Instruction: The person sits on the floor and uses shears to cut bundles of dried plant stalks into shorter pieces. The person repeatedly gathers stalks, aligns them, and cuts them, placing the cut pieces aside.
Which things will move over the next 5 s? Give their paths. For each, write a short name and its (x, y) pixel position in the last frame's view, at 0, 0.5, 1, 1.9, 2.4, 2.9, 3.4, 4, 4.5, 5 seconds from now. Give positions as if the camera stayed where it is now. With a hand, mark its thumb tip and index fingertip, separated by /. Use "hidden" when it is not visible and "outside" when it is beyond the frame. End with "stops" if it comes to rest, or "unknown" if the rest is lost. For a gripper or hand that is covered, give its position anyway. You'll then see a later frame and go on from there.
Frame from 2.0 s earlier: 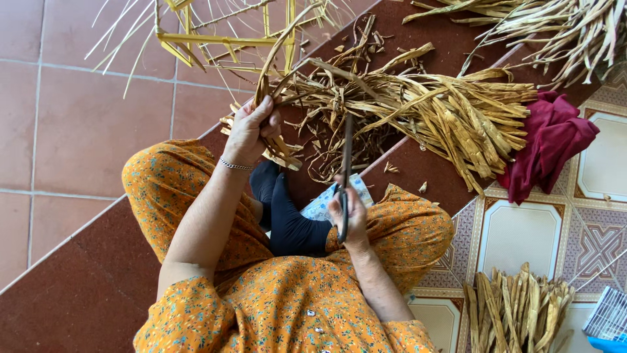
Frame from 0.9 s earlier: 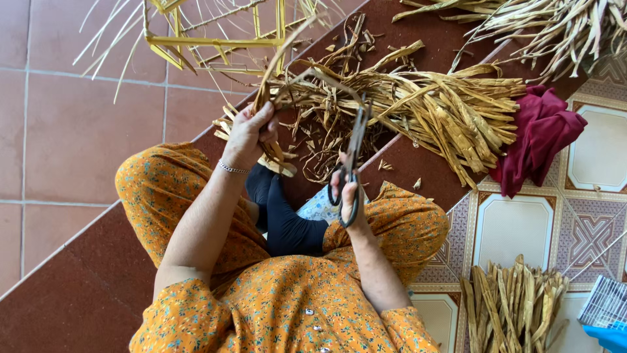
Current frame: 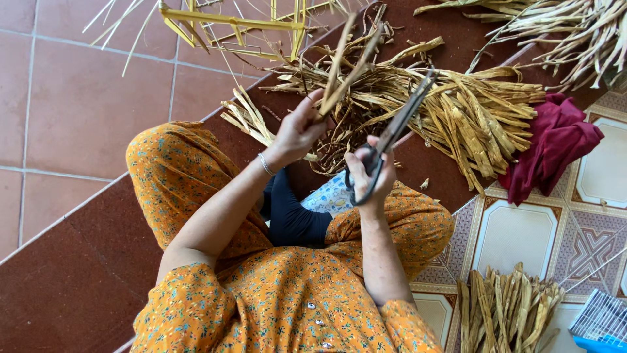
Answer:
black metal shears: (390, 137) (378, 118) (445, 111) (360, 152) (361, 159) (445, 139) (439, 143) stops
thin bunch of dried stalks: (325, 103) (334, 119) (316, 111) (328, 107) (328, 108) (315, 84) (334, 100) (478, 199) outside outside
left hand: (325, 126)/(322, 88) (336, 144)/(334, 102) (331, 130)/(330, 122) (336, 124)/(340, 119) (336, 122)/(338, 119) (324, 100)/(326, 98) (342, 116)/(345, 109) (392, 167)/(416, 123) (369, 156)/(380, 133) (345, 134)/(347, 115)
right hand: (351, 156)/(368, 143) (354, 128)/(368, 114) (414, 124)/(419, 116) (361, 173)/(343, 165) (371, 171)/(340, 171) (420, 149)/(452, 148) (352, 167)/(373, 140) (490, 195)/(469, 184) outside outside

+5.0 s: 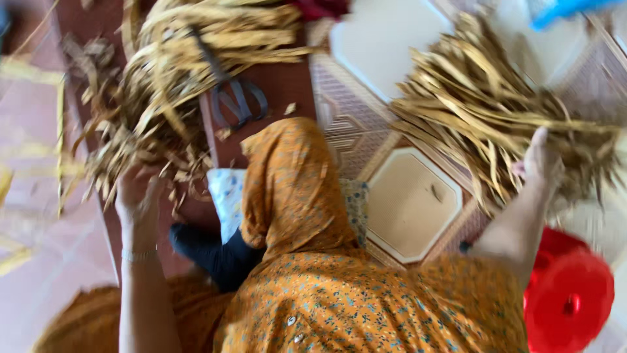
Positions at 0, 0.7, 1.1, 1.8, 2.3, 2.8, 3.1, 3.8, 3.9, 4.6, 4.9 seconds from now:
black metal shears: (223, 78) (235, 89) (245, 88) (347, 76) (330, 89) stops
thick bunch of dried stalks: hidden hidden hidden hidden (217, 107) (239, 87) (325, 75) (253, 130) (197, 151) (158, 175) (179, 179)
large tied bundle of dried stalks: (176, 59) (176, 59) (179, 90) (152, 88) (120, 109) (129, 109) (137, 107) (5, 161) (9, 176) stops
left hand: (158, 179)/(141, 163) (193, 153)/(174, 143) (212, 125)/(191, 117) (209, 145)/(205, 147) (234, 172)/(214, 140) (202, 171)/(179, 155) (197, 171)/(177, 154) (165, 164)/(137, 149) (153, 158)/(157, 152) (172, 176)/(175, 170) (201, 190)/(204, 181)
right hand: (542, 130)/(529, 158) (259, 113)/(268, 94) (269, 105)/(275, 89) (348, 92)/(359, 79) (202, 131)/(209, 120) (232, 51)/(231, 66) outside (252, 67)/(233, 72) (194, 133)/(183, 140) (197, 169)/(181, 183) (170, 154)/(156, 150)

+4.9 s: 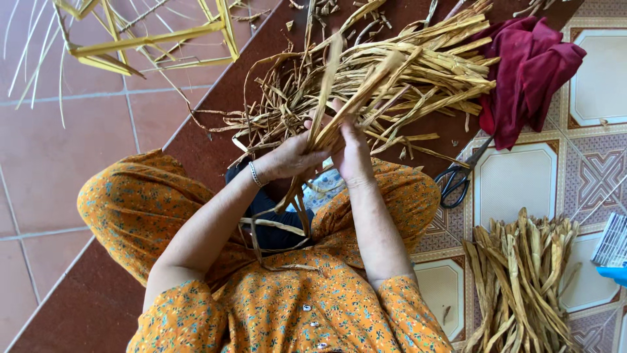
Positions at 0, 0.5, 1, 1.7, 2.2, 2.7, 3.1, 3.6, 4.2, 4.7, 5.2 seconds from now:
thick bunch of dried stalks: (323, 135) (308, 141) (278, 144) (261, 109) (289, 125) (310, 135) (323, 135) (321, 132) (308, 127) (303, 123) (103, 80)
left hand: (326, 156)/(327, 150) (319, 155)/(320, 156) (298, 160)/(296, 156) (278, 113)/(284, 110) (302, 137)/(306, 133) (319, 154)/(320, 142) (326, 179)/(314, 146) (299, 121)/(302, 89) (312, 125)/(317, 115) (315, 114)/(322, 102) outside/(21, 33)
right hand: (353, 118)/(332, 103) (358, 114)/(338, 110) (448, 79)/(434, 79) (416, 107)/(404, 110) (338, 113)/(320, 103) (337, 111)/(329, 102) (335, 110)/(323, 103) (320, 130)/(317, 121) (312, 133)/(313, 117) (304, 141)/(294, 128) (363, 131)/(365, 119)

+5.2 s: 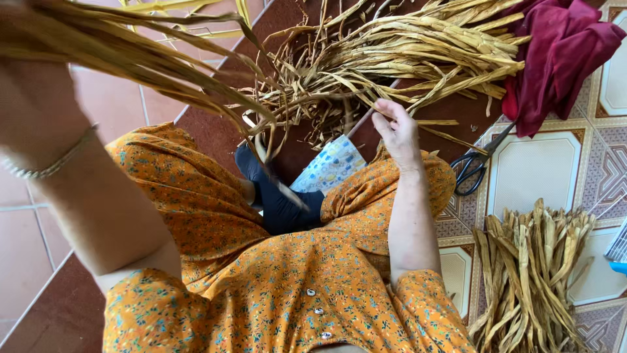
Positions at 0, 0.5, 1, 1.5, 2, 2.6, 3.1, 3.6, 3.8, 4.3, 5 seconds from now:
black metal shears: (483, 157) (483, 157) (483, 157) (483, 157) (483, 157) (483, 157) (483, 157) (483, 157) (483, 157) (486, 146) (531, 178)
thick bunch of dried stalks: (98, 49) (72, 59) (167, 39) (219, 56) (227, 64) (227, 40) (274, 91) (295, 97) (297, 101) (240, 91) (243, 97)
single long dried stalk: hidden hidden hidden (363, 5) (323, 0) outside (323, 96) (316, 92) (317, 98) hidden hidden
left hand: outside outside (163, 16)/(189, 15) (235, 55)/(244, 60) (245, 66)/(254, 69) (249, 38)/(254, 37) (289, 97)/(299, 86) (303, 108)/(312, 103) (309, 117)/(315, 112) (255, 88)/(257, 88) (268, 102)/(268, 101)
right hand: (377, 113)/(380, 100) (372, 103)/(376, 99) (357, 9)/(354, 5) outside (319, 14)/(325, 17) outside (311, 120)/(308, 112) (317, 128)/(306, 130) (305, 132)/(301, 140) (469, 146)/(484, 149) (527, 182)/(513, 169)

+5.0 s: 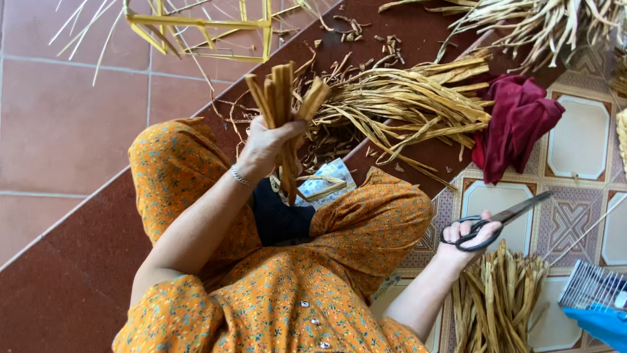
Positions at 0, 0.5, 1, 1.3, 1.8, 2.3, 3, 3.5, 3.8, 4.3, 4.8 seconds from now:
black metal shears: (498, 220) (336, 160) (329, 161) (328, 163) (343, 163) (344, 168) (340, 169) (340, 164) (331, 169) (334, 165) (335, 165)
thick bunch of dried stalks: (282, 118) (288, 128) (288, 128) (290, 129) (293, 131) (284, 129) (293, 136) (298, 135) (299, 135) (293, 135) (291, 135)
left hand: (303, 125)/(301, 125) (306, 133)/(304, 128) (306, 137)/(305, 132) (310, 138)/(308, 135) (302, 130)/(309, 122) (301, 130)/(303, 126) (309, 141)/(311, 139) (302, 128)/(311, 127) (303, 132)/(311, 129) (308, 130)/(313, 133) (310, 135)/(311, 129)
right hand: (495, 223)/(483, 212) (342, 187)/(327, 156) (328, 187)/(323, 158) (326, 186)/(319, 165) (341, 197)/(331, 162) (345, 198)/(332, 165) (341, 194)/(327, 173) (338, 198)/(330, 164) (328, 198)/(322, 174) (328, 192)/(327, 168) (328, 195)/(329, 167)

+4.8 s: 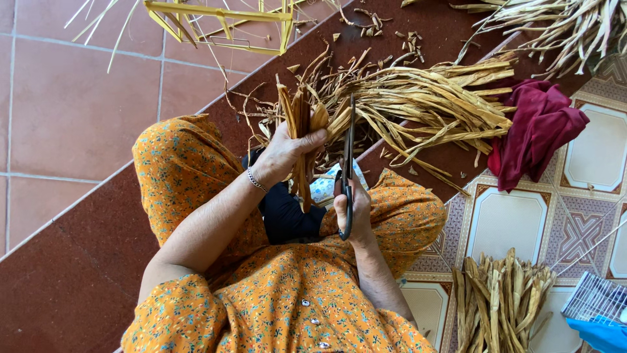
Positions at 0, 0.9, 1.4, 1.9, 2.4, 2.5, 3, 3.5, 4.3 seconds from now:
black metal shears: (348, 165) (341, 177) (342, 175) (345, 172) (342, 174) (342, 174) (344, 172) (354, 173) (352, 169)
thick bunch of dried stalks: (305, 132) (313, 138) (313, 138) (311, 136) (311, 135) (311, 135) (313, 136) (318, 139) (318, 138)
left hand: (325, 134)/(325, 127) (335, 150)/(333, 112) (322, 156)/(322, 114) (326, 142)/(325, 133) (327, 144)/(326, 136) (326, 143)/(327, 136) (327, 142)/(328, 130) (332, 147)/(336, 137) (333, 153)/(330, 124)
right hand: (339, 196)/(341, 167) (332, 202)/(343, 166) (341, 200)/(332, 173) (341, 202)/(334, 189) (341, 201)/(333, 173) (340, 199)/(333, 171) (340, 196)/(332, 174) (349, 200)/(344, 169) (341, 194)/(347, 165)

